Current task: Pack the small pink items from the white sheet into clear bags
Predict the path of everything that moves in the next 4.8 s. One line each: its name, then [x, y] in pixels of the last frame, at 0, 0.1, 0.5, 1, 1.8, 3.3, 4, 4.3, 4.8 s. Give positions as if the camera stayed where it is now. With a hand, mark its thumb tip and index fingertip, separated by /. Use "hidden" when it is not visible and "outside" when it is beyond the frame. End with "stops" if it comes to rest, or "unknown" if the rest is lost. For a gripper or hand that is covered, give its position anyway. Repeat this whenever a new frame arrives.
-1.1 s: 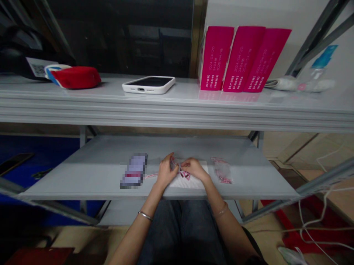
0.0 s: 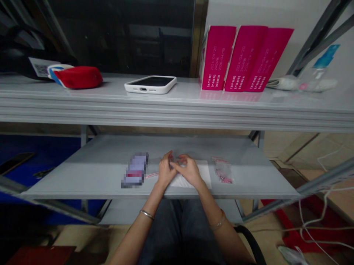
clear zip bag: [176, 161] [176, 162] [180, 165] [184, 165] [184, 170] [224, 171] [223, 171] [225, 174] [225, 174]
left hand: [177, 163]/[173, 152] [177, 163]/[171, 151] [174, 161]/[173, 158] [178, 159]/[178, 160] [182, 164]/[182, 165] [219, 167]/[222, 159] [207, 164]/[208, 159] [160, 172]/[162, 163] [154, 170]/[155, 166]
right hand: [174, 163]/[178, 157] [174, 164]/[176, 162] [187, 157]/[185, 157] [190, 158]/[190, 158] [185, 164]/[185, 164] [231, 164]/[229, 164] [232, 165]/[231, 166] [238, 166]/[235, 168] [196, 174]/[194, 178]

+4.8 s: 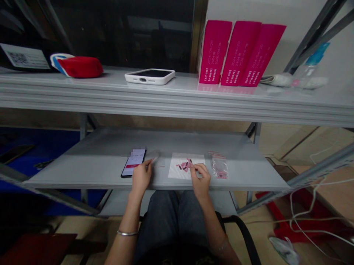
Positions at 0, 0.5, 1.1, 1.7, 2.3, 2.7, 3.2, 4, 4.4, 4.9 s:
clear zip bag: [154, 160] [154, 163] [172, 167] [183, 173] [183, 180] [183, 175] [183, 173] [184, 178] [179, 176] [172, 171]
left hand: [151, 163]/[153, 160] [150, 163]/[152, 161] [171, 169]/[171, 159] [181, 172]/[183, 167] [183, 175]/[180, 184] [179, 172]/[177, 178] [182, 172]/[182, 178] [186, 188]/[189, 166] [184, 184]/[183, 167] [176, 173]/[175, 164]
right hand: [192, 166]/[190, 170] [179, 171]/[177, 175] [172, 168]/[170, 166] [185, 169]/[182, 172] [185, 173]/[185, 181] [187, 174]/[186, 179] [187, 172]/[182, 170] [187, 183]/[184, 172] [191, 172]/[188, 171] [186, 173]/[186, 171]

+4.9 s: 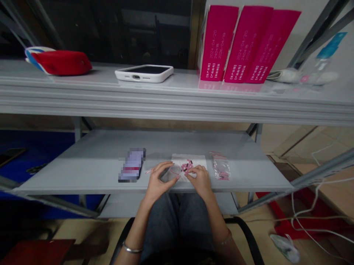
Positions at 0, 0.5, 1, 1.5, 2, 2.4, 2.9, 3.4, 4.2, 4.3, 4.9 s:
clear zip bag: [172, 174] [173, 175] [165, 174] [165, 174] [166, 173] [164, 175] [164, 175] [167, 174] [163, 175] stops
left hand: [177, 176]/[176, 166] [180, 179]/[178, 166] [171, 172]/[169, 161] [171, 173]/[170, 162] [171, 173]/[170, 162] [169, 173]/[168, 162] [170, 173]/[169, 162] [172, 174]/[172, 163] [168, 175]/[168, 163] stops
right hand: [187, 175]/[187, 173] [183, 166]/[183, 166] [177, 167]/[176, 162] [179, 158]/[180, 158] [179, 157]/[177, 156] [178, 167]/[176, 165] [179, 165]/[178, 166] [175, 161]/[174, 162] [183, 171]/[184, 170] [184, 172]/[185, 171] [179, 162]/[180, 161]

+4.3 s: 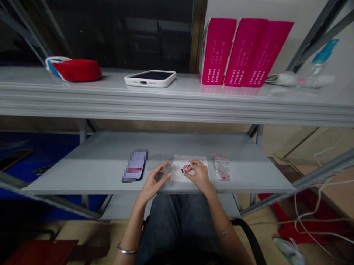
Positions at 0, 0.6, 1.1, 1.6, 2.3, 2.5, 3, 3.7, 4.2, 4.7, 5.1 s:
right hand: [186, 173]/[187, 172] [181, 163]/[182, 162] [180, 161]/[178, 162] [190, 171]/[189, 170] [190, 171]/[189, 170] [189, 169]/[188, 169] [175, 165]/[172, 164] [192, 169]/[191, 167] [188, 165]/[189, 165] [174, 167]/[173, 166] [183, 171]/[184, 169]

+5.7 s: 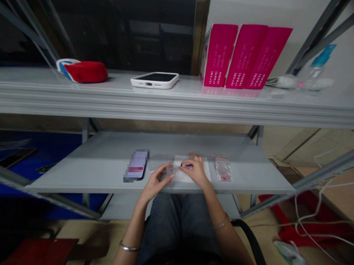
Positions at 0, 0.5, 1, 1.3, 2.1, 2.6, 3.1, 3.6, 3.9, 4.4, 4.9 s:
clear zip bag: [168, 175] [169, 175] [175, 173] [179, 175] [185, 175] [186, 177] [186, 178] [198, 175] [212, 175] [221, 169] [223, 174]
left hand: [172, 176]/[172, 164] [174, 175]/[174, 164] [179, 170]/[170, 163] [173, 166]/[171, 167] [179, 166]/[179, 171] [184, 168]/[185, 170] [185, 168]/[187, 169] [196, 163]/[196, 166] [209, 165]/[210, 166] [217, 167]/[216, 165] [229, 181]/[223, 169]
right hand: [181, 167]/[182, 164] [178, 167]/[175, 163] [178, 174]/[179, 162] [186, 168]/[183, 167] [192, 166]/[191, 168] [187, 169]/[187, 167] [189, 166]/[186, 167] [205, 164]/[201, 164] [220, 166]/[215, 165] [229, 161]/[229, 163] [216, 156]/[215, 150]

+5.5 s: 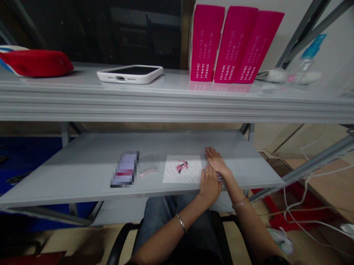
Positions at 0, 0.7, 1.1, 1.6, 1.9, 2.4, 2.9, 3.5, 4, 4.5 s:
clear zip bag: [217, 174] [217, 175] [217, 174] [216, 173] [213, 170] [214, 166] [213, 163] stops
clear zip bag: [149, 165] [149, 165] [149, 165] [149, 165] [149, 165] [150, 166] [151, 167] [150, 167] [145, 171] [170, 175]
left hand: [222, 181]/[215, 169] [222, 181]/[215, 169] [223, 181]/[215, 169] [219, 180]/[218, 169] [210, 172]/[211, 166] [160, 166]/[159, 159] [150, 168]/[152, 165] [152, 169]/[150, 172] [143, 166]/[139, 171] [173, 173]/[169, 170]
right hand: [209, 159]/[205, 153] [209, 160]/[204, 153] [209, 160]/[204, 154] [208, 159]/[204, 154] [207, 157]/[205, 152] [208, 147]/[212, 144] [212, 147]/[208, 154] [175, 175]/[173, 186] [166, 185]/[165, 191] [168, 180]/[165, 175]

